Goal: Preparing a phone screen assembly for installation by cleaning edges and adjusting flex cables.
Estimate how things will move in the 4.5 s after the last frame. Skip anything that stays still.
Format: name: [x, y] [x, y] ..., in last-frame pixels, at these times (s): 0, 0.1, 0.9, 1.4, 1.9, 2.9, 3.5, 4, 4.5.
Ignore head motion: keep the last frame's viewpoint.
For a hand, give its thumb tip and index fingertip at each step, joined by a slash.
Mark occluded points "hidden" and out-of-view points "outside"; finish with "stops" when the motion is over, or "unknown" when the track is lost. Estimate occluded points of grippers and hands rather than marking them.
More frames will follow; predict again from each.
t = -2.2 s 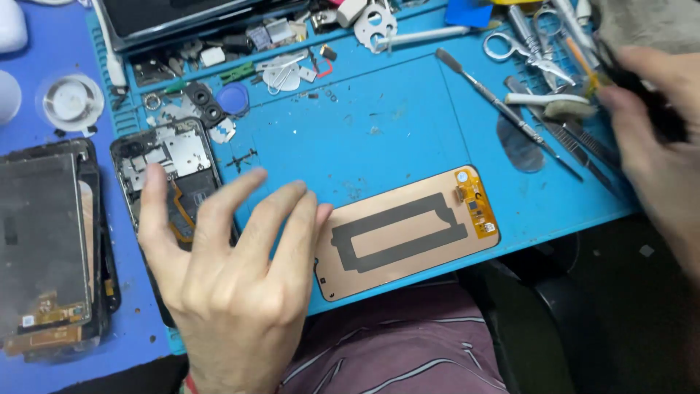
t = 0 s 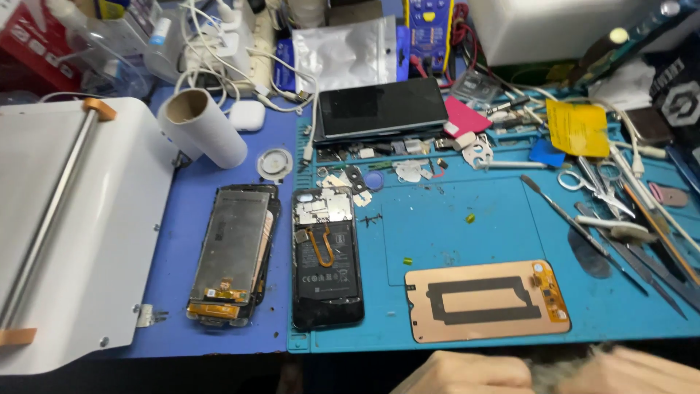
gray cleaning cloth: [563, 372] [566, 380] outside outside [616, 343] [616, 352] [675, 349] [632, 342] [622, 325]
left hand: [536, 392]/outside outside outside outside [513, 314]/[518, 303] [520, 314]/[521, 311] [521, 306]/[525, 307] [521, 307]/[521, 307] [515, 306]/[526, 302]
right hand: [566, 391]/outside outside outside outside [613, 364]/[567, 327] [629, 370]/[573, 333] [650, 368]/[625, 336] [614, 346]/[584, 326] [622, 353]/[584, 323]

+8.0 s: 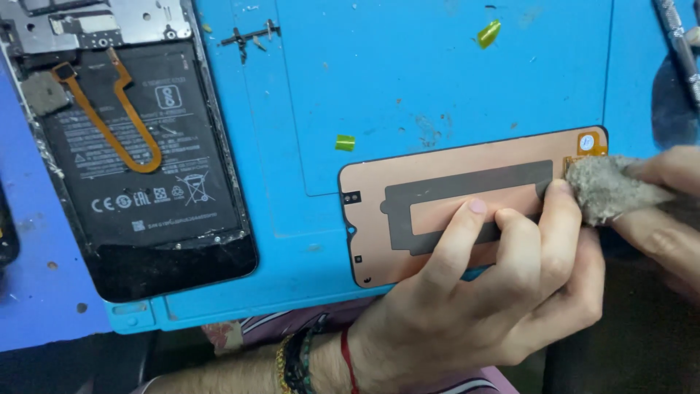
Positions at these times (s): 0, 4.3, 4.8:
left hand: [554, 243]/[569, 232] [540, 254]/[540, 246] [493, 266]/[507, 266]

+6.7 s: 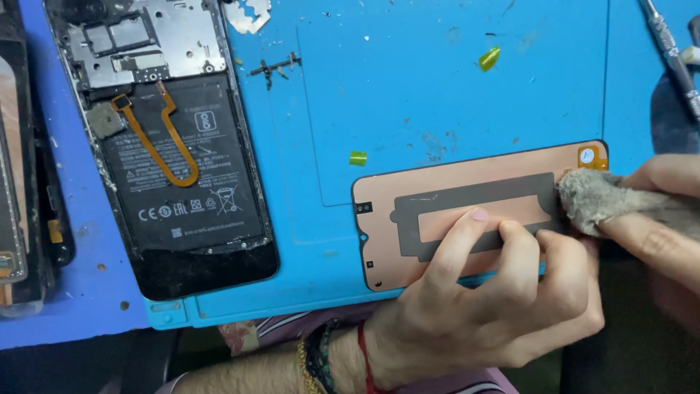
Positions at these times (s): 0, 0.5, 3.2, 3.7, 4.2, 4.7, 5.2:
metal spatula pry tool: [673, 60] [673, 60] [673, 135] [646, 145] [620, 154] [619, 153] [624, 144]
left hand: [556, 255]/[568, 245] [567, 250]/[575, 243] [580, 230]/[574, 241] [573, 227]/[567, 228] [575, 231]/[570, 226] [577, 231]/[573, 233] [580, 239]/[575, 236]
right hand: [649, 250]/[592, 226] [602, 220]/[590, 228] outside/[664, 117] unknown

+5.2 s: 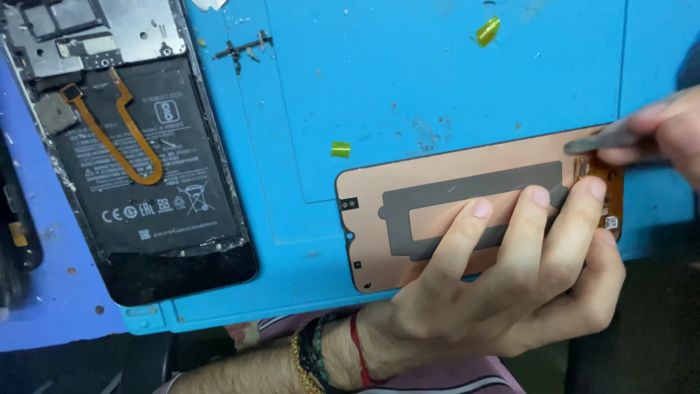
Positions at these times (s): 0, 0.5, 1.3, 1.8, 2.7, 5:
metal spatula pry tool: [651, 134] [649, 131] [644, 136] [636, 153] [633, 143] [626, 154]
right hand: [653, 111]/[623, 118] [644, 129]/[609, 127] [658, 128]/[617, 127] [656, 122]/[619, 126] [657, 129]/[611, 129] [635, 163]/[606, 137]

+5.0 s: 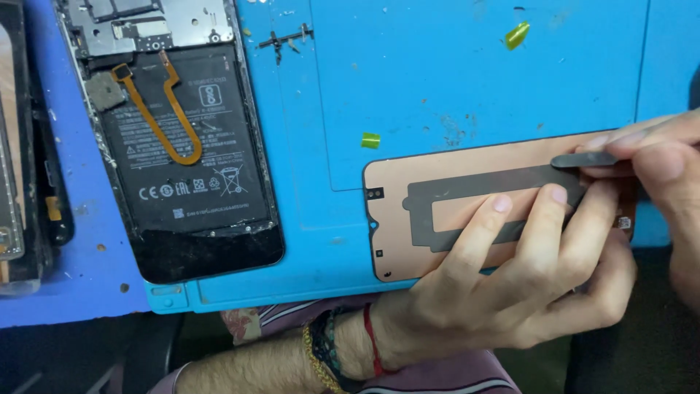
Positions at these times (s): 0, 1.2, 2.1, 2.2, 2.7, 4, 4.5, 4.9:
metal spatula pry tool: [637, 159] hidden outside [691, 135] [673, 138] [649, 136] [652, 129] hidden
left hand: [609, 235]/[610, 231] [623, 228]/[631, 242] [621, 227]/[620, 241] [622, 229]/[618, 238] [613, 223]/[607, 235] [607, 228]/[604, 234] [595, 225]/[594, 237] [599, 227]/[592, 237]

